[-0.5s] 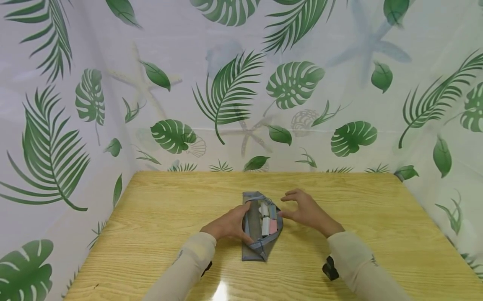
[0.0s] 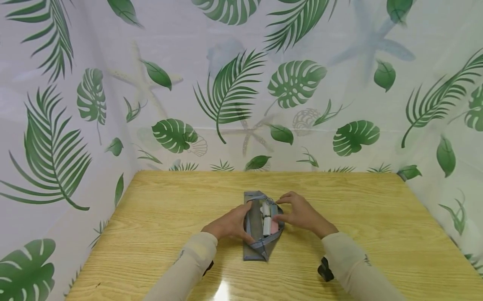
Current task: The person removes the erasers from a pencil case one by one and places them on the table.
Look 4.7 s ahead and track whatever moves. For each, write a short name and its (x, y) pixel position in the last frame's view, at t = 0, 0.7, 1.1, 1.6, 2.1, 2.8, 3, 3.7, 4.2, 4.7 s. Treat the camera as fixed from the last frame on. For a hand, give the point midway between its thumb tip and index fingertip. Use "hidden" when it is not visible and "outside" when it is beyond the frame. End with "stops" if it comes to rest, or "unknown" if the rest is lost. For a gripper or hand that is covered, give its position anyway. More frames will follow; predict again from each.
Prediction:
blue-gray eraser: (274, 211) (274, 211) (274, 211) (274, 211) (274, 210) (275, 211) (275, 211) (277, 210) (282, 207) (292, 203)
right hand: (279, 205) (278, 206) (278, 206) (278, 206) (279, 206) (279, 206) (279, 206) (281, 205) (286, 201) (295, 198)

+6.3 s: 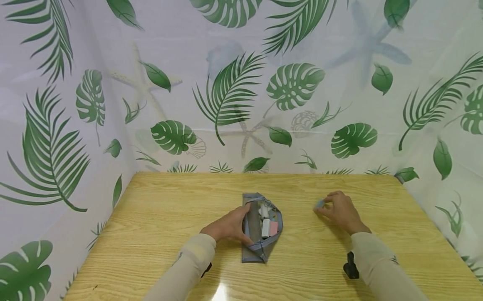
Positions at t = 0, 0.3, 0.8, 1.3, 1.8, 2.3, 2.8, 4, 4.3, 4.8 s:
right hand: (320, 202) (320, 203) (319, 204) (319, 205) (315, 194) (300, 193) (287, 200) (273, 219) stops

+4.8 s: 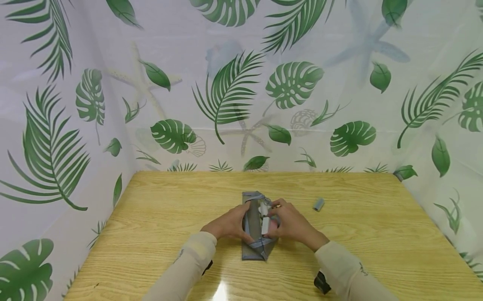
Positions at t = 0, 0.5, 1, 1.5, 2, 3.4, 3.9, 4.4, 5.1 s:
white eraser: (265, 226) (265, 225) (265, 226) (265, 225) (264, 223) (280, 208) (295, 204) (309, 203) (322, 205)
right hand: (272, 221) (272, 220) (273, 221) (273, 221) (271, 219) (285, 204) (300, 201) (313, 200) (324, 202)

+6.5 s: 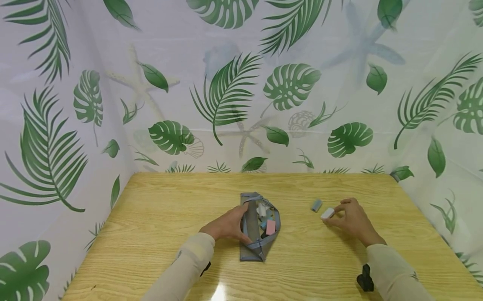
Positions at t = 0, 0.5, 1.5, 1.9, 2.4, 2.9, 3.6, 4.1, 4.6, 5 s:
right hand: (328, 213) (330, 213) (330, 213) (330, 213) (327, 204) (315, 195) (291, 200) (279, 209) (275, 217) (276, 221)

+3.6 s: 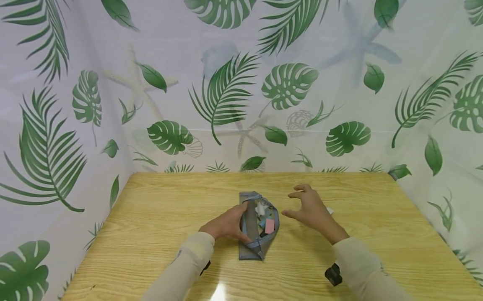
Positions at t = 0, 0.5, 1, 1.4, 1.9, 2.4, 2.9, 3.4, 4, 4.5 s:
pink eraser: (269, 226) (269, 226) (269, 226) (269, 226) (270, 227) (270, 227) (270, 226) (270, 226) (268, 224) (272, 216)
right hand: (290, 199) (277, 208) (274, 216) (274, 220) (276, 220) (276, 221) (277, 222) (276, 222) (275, 219) (279, 211)

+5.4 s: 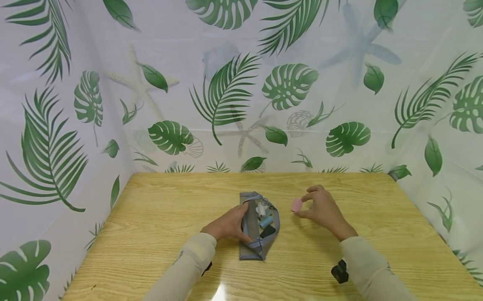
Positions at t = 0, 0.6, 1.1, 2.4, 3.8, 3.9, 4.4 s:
pink eraser: (297, 206) (306, 211) (309, 216) (310, 219) (309, 221) (309, 221) hidden
right hand: (301, 203) (309, 208) (312, 214) (312, 217) (309, 211) (306, 209) (297, 206)

